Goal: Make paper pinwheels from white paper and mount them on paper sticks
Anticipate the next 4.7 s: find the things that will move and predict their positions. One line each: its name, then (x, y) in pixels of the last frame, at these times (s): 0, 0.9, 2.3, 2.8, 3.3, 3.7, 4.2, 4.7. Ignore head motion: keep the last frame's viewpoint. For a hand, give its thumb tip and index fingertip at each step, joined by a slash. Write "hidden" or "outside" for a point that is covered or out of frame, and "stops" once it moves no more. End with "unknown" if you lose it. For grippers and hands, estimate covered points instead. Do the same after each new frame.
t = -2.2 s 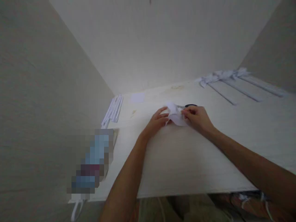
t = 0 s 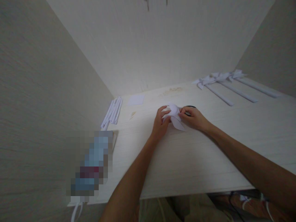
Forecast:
white paper pinwheel: (175, 116) (176, 116) (174, 114) (174, 115) (173, 114) (173, 114) (174, 112) (175, 109)
left hand: (172, 117)/(168, 108) (171, 122)/(173, 120) (173, 120)/(173, 120) (172, 120)/(173, 120) (170, 118)/(171, 118) (170, 119)/(171, 119) (167, 113)/(158, 111) (170, 114)/(169, 117)

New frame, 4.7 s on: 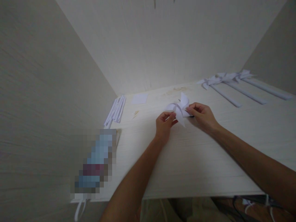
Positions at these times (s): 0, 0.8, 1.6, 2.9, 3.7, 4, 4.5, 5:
white paper pinwheel: (180, 109) (181, 112) (179, 112) (179, 111) (178, 111) (178, 112) (178, 111) (177, 114)
left hand: (175, 113)/(173, 116) (178, 119)/(176, 116) (178, 117)/(175, 115) (175, 115)/(174, 114) (176, 118)/(178, 117) (176, 117)/(178, 118) (172, 115)/(172, 115) (175, 117)/(169, 114)
right hand: (186, 109)/(189, 112) (187, 109)/(190, 112) (185, 112)/(189, 115) (185, 110)/(187, 113) (183, 113)/(187, 116) stops

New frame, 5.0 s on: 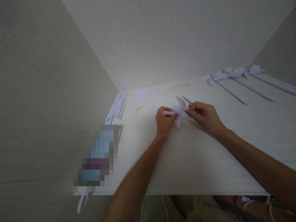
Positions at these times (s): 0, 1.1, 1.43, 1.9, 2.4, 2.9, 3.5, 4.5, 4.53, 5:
white paper pinwheel: (180, 110) (180, 115) (181, 117) (181, 120) (182, 121) (184, 122) stops
left hand: (178, 114)/(172, 110) (176, 114)/(176, 110) (177, 114)/(179, 114) (178, 115)/(180, 116) (180, 117)/(182, 117) (181, 117)/(184, 117) (182, 118)/(185, 119) (182, 118)/(181, 116) (182, 117)/(180, 116) (182, 119)/(183, 118)

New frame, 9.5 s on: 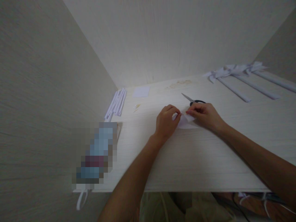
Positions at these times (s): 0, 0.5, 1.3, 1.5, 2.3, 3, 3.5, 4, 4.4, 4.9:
white paper pinwheel: (184, 120) (185, 119) (186, 121) (186, 118) (185, 118) (189, 109) (188, 110) (187, 110) (186, 111) (184, 111)
left hand: (180, 114)/(181, 116) (180, 116)/(182, 117) (180, 116)/(183, 117) (180, 115)/(182, 116) (178, 109)/(181, 111) (179, 113)/(181, 110) (187, 117)/(187, 113) (188, 116)/(186, 110) (189, 117)/(187, 116) (187, 117)/(186, 116)
right hand: (186, 112)/(188, 116) (186, 113)/(185, 114) (185, 116)/(183, 114) (185, 115)/(184, 109) (187, 112)/(186, 107) (194, 104)/(194, 99) (193, 104)/(193, 100) (192, 105)/(192, 101) (191, 106)/(191, 102) (190, 107)/(189, 103)

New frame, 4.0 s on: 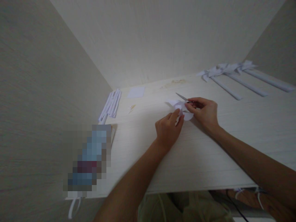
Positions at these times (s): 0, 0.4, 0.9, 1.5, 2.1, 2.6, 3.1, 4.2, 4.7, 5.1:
white paper pinwheel: (182, 110) (181, 111) (178, 111) (178, 112) (178, 114) (179, 115) (179, 116) (176, 114) (171, 107) (171, 108)
left hand: (183, 116)/(180, 110) (184, 117)/(181, 116) (181, 117)/(180, 116) (176, 115)/(178, 116) (174, 116)/(176, 118) (174, 116)/(176, 117) (173, 116)/(175, 117) (172, 114)/(175, 115) (169, 114)/(166, 108) (167, 107)/(163, 104)
right hand: (186, 105)/(187, 100) (185, 106)/(185, 101) (184, 107)/(183, 103) (182, 110)/(181, 105) (183, 107)/(180, 105) (182, 108)/(178, 106) (183, 109)/(178, 107) (182, 112)/(178, 111) (181, 112)/(178, 113) (181, 114)/(177, 114)

